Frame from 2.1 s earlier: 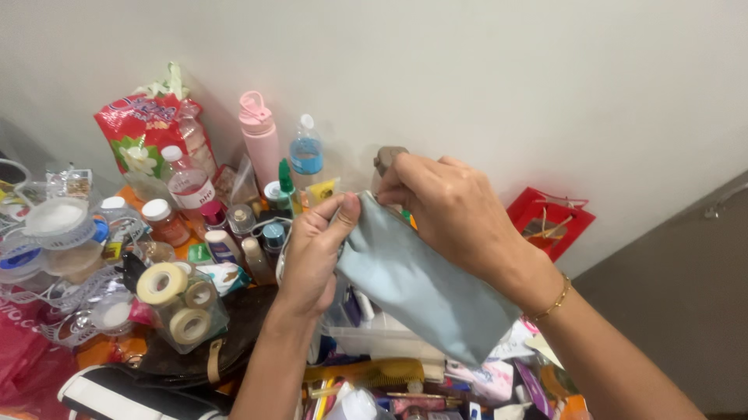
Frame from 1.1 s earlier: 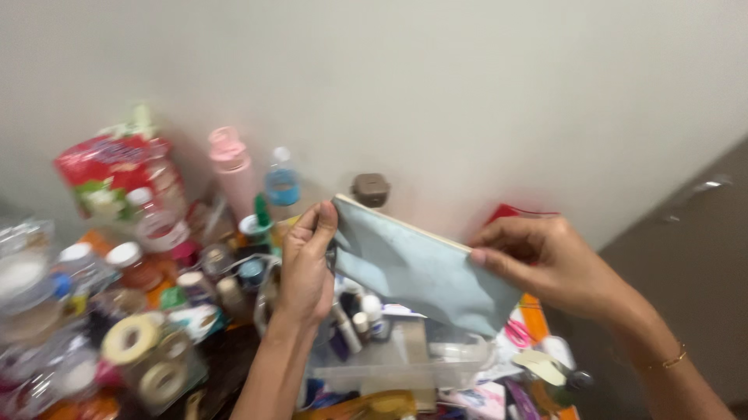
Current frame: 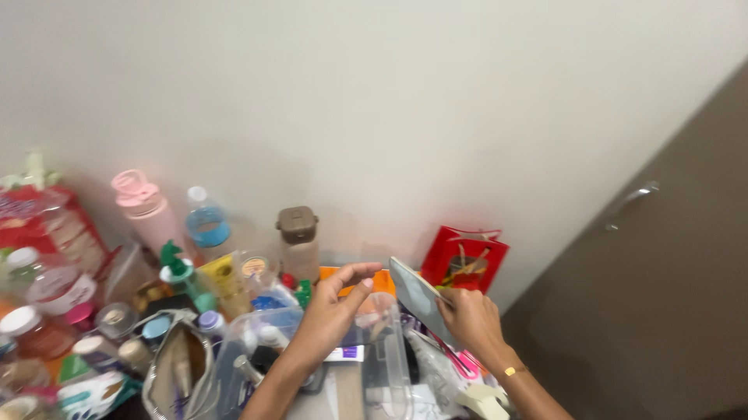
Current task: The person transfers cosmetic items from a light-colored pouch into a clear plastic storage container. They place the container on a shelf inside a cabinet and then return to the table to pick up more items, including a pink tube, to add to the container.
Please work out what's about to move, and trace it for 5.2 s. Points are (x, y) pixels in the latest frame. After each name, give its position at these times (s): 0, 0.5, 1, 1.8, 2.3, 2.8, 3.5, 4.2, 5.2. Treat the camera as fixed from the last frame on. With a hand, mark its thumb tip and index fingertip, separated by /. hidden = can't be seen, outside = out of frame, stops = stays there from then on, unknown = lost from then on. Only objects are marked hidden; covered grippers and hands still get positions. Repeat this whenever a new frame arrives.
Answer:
light blue zip pouch: (418, 300) (350, 280) (353, 295) hidden hidden hidden hidden hidden hidden
green spray bottle: outside outside outside outside outside outside (304, 399) (288, 416) (296, 407)
clear plastic storage container: (321, 364) (321, 364) (321, 364) (321, 364) (321, 364) (321, 364) (321, 364) (321, 364) (359, 379)
left hand: (370, 281)/(380, 267) (300, 292)/(311, 275) (302, 301)/(314, 284) (385, 302)/(396, 287) (413, 320)/(426, 306) (338, 323)/(349, 309) (250, 346)/(266, 328) (288, 418)/(293, 387) (269, 360)/(250, 358)
right hand: (439, 301)/(441, 300) (374, 270)/(371, 265) (379, 293)/(375, 289) (517, 391)/(519, 364) outside outside outside/(326, 377) outside/(299, 396) (462, 396)/(461, 393)

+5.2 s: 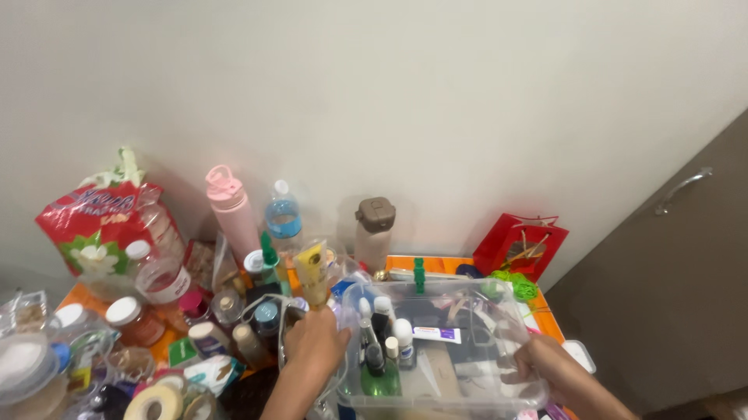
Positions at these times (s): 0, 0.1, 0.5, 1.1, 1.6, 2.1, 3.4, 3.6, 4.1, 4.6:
green spray bottle: (378, 373) (378, 373) (418, 357) (653, 401) outside outside outside outside outside outside
clear plastic storage container: (432, 348) (442, 344) (492, 339) outside outside outside outside outside outside outside
white and purple tube: (436, 334) (436, 334) (493, 325) outside outside outside hidden hidden outside outside
left hand: (349, 332)/(329, 330) (351, 327)/(328, 332) (401, 303)/(391, 305) (610, 328)/(611, 312) outside outside outside outside outside outside
right hand: (523, 363)/(521, 361) (539, 367)/(537, 370) (609, 387)/(574, 355) outside outside outside outside outside outside outside

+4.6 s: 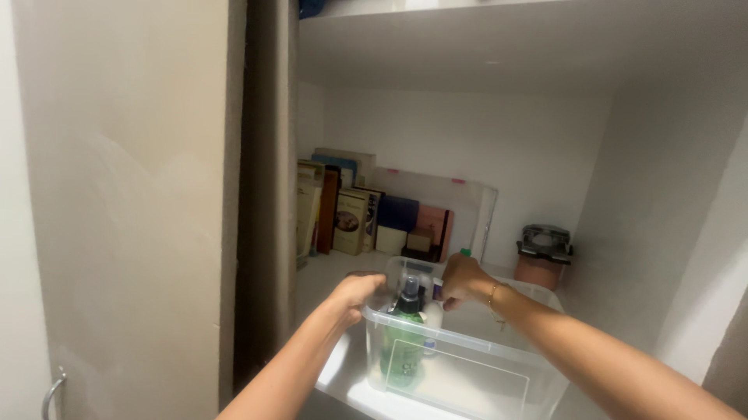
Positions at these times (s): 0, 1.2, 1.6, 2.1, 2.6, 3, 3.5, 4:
green spray bottle: (404, 338) (410, 334) (414, 337) (410, 342) (405, 369) stops
clear plastic storage container: (467, 344) (474, 341) (479, 342) (476, 350) (472, 369) stops
white and purple tube: (437, 297) (433, 308) (438, 309) (433, 316) (489, 305) (516, 325) (520, 329) (522, 337)
left hand: (383, 276)/(388, 284) (391, 269)/(396, 278) (395, 271)/(400, 279) (392, 276)/(389, 282) (421, 249)/(401, 245) (427, 272)/(406, 253) (423, 272)/(400, 255) (429, 274)/(401, 255)
right hand: (451, 309)/(448, 298) (428, 305)/(435, 302) (446, 318)/(439, 295) (443, 311)/(440, 302) (493, 284)/(496, 274) (515, 279)/(514, 277) (513, 277)/(511, 273) (503, 281)/(497, 276)

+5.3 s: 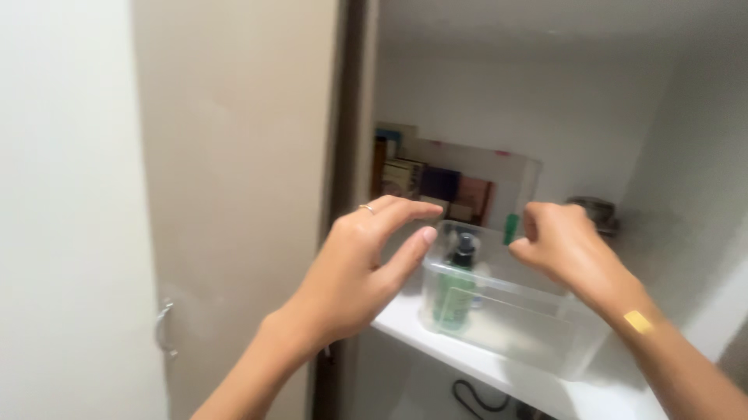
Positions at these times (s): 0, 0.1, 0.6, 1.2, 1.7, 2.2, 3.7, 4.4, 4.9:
left hand: (429, 234)/(437, 209) (393, 230)/(404, 210) outside unknown
right hand: (520, 249)/(530, 243) (494, 264)/(502, 263) outside unknown

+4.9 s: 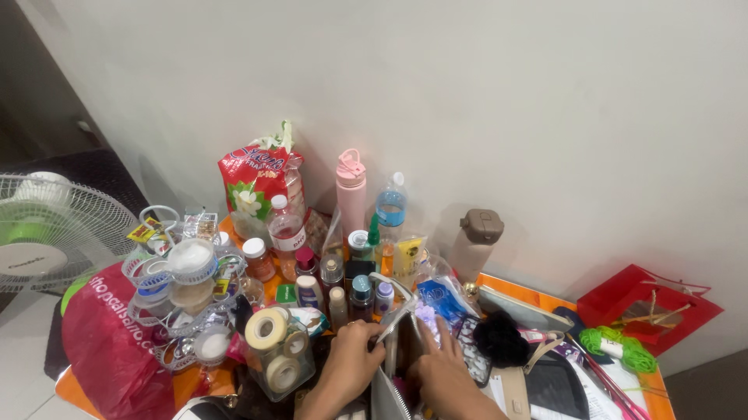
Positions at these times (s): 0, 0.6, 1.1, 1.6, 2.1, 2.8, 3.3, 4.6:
light grey zip pouch: (395, 362) (403, 375) (403, 366) (394, 363) (416, 364) (387, 367) stops
left hand: (382, 347)/(386, 327) (396, 344)/(385, 335) outside/(400, 388) (395, 403)/(384, 399) (394, 395)/(384, 398) (359, 385)/(338, 350) (435, 384)/(433, 364) unknown
right hand: (430, 387)/(409, 378) outside/(412, 398) (397, 407)/(403, 406) (397, 384)/(398, 379) (435, 286)/(446, 286) outside outside unknown

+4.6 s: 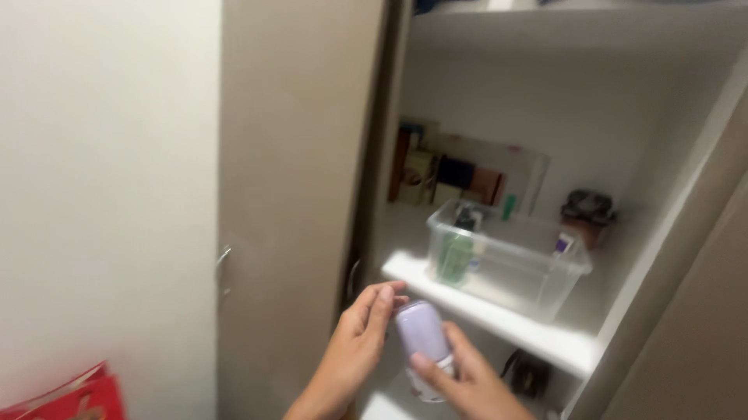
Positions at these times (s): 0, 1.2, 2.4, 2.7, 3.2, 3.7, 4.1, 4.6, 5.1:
lavender-capped deodorant bottle: (425, 348) (472, 238) hidden hidden hidden hidden hidden hidden hidden
left hand: (387, 292)/(407, 290) (450, 202)/(449, 204) (443, 189)/(432, 193) (413, 220)/(406, 207) (49, 293)/(40, 312) unknown
right hand: (418, 357)/(417, 330) (467, 247)/(480, 237) (459, 200)/(463, 209) (421, 253)/(415, 249) (373, 244)/(361, 248) outside outside outside outside

